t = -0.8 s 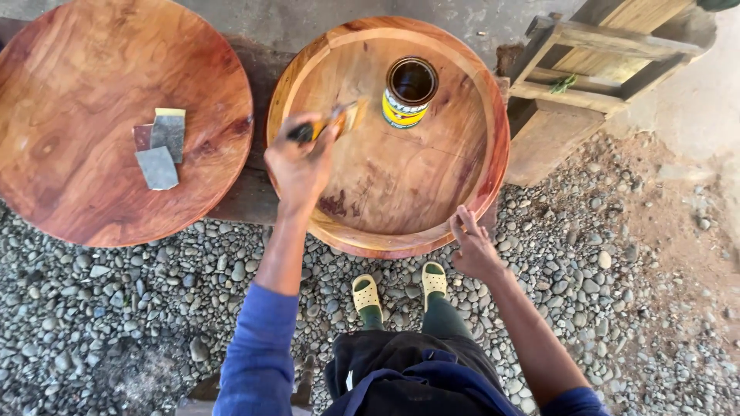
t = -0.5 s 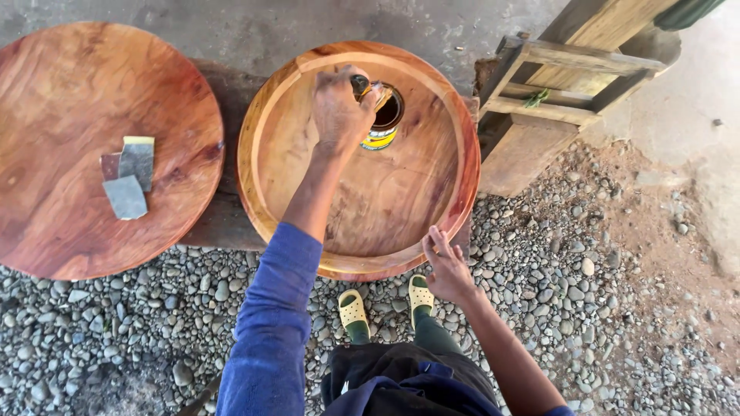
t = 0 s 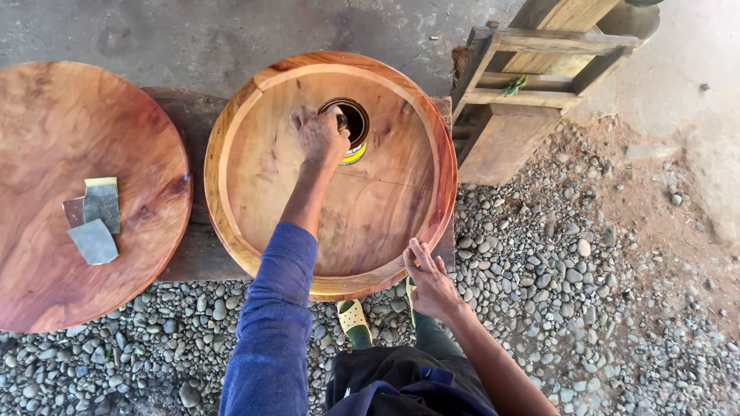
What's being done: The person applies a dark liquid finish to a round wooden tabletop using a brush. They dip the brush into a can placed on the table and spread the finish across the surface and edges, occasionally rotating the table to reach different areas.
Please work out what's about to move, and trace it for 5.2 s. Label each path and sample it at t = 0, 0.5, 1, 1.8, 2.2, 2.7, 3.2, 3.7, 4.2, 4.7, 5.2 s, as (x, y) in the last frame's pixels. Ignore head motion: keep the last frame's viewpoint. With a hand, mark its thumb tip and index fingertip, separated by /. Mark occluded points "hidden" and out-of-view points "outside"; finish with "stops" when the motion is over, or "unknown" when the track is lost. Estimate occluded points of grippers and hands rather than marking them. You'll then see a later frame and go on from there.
paintbrush with orange and black handle: (340, 120) (332, 112) (328, 112) (327, 112) (324, 112) (297, 133) (305, 244) (352, 340) (427, 299) (441, 253) (388, 320)
left hand: (344, 134)/(339, 117) (338, 106)/(325, 110) (330, 102)/(321, 110) (325, 99)/(318, 110) (323, 99)/(316, 110) (290, 125)/(290, 140) (288, 243)/(288, 242) (360, 351)/(354, 348) (443, 318)/(441, 309) (459, 270)/(456, 257) (405, 324)/(400, 323)
right hand: (419, 292)/(407, 249) (420, 292)/(407, 250) (420, 292)/(408, 249) (420, 292)/(408, 251) (420, 294)/(409, 251) (420, 291)/(408, 251) (420, 294)/(408, 251) (434, 287)/(414, 258) (494, 290)/(477, 275) (506, 301)/(483, 285) (506, 300)/(489, 285)

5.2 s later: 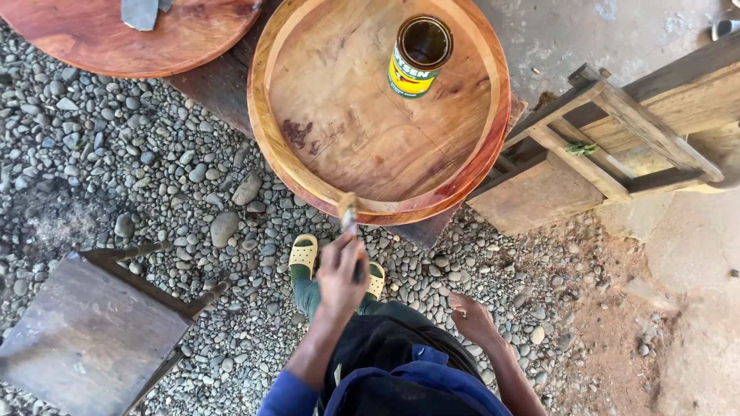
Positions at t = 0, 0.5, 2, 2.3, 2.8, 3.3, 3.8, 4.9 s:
paintbrush with orange and black handle: (351, 235) (411, 222) (374, 250) (331, 248) (299, 237) (432, 229) (477, 188) (295, 178)
left hand: (363, 251)/(360, 244) (416, 230)/(416, 224) (374, 267)/(380, 259) (336, 271)/(340, 259) (307, 259)/(309, 247) (440, 260)/(444, 241) (483, 222)/(494, 200) (288, 186)/(292, 170)
right hand: (459, 314)/(452, 293) (463, 321)/(454, 301) (462, 321)/(456, 301) (460, 329)/(454, 308) (462, 325)/(455, 305) (473, 334)/(464, 315) (476, 358)/(472, 341) (440, 315)/(438, 307)

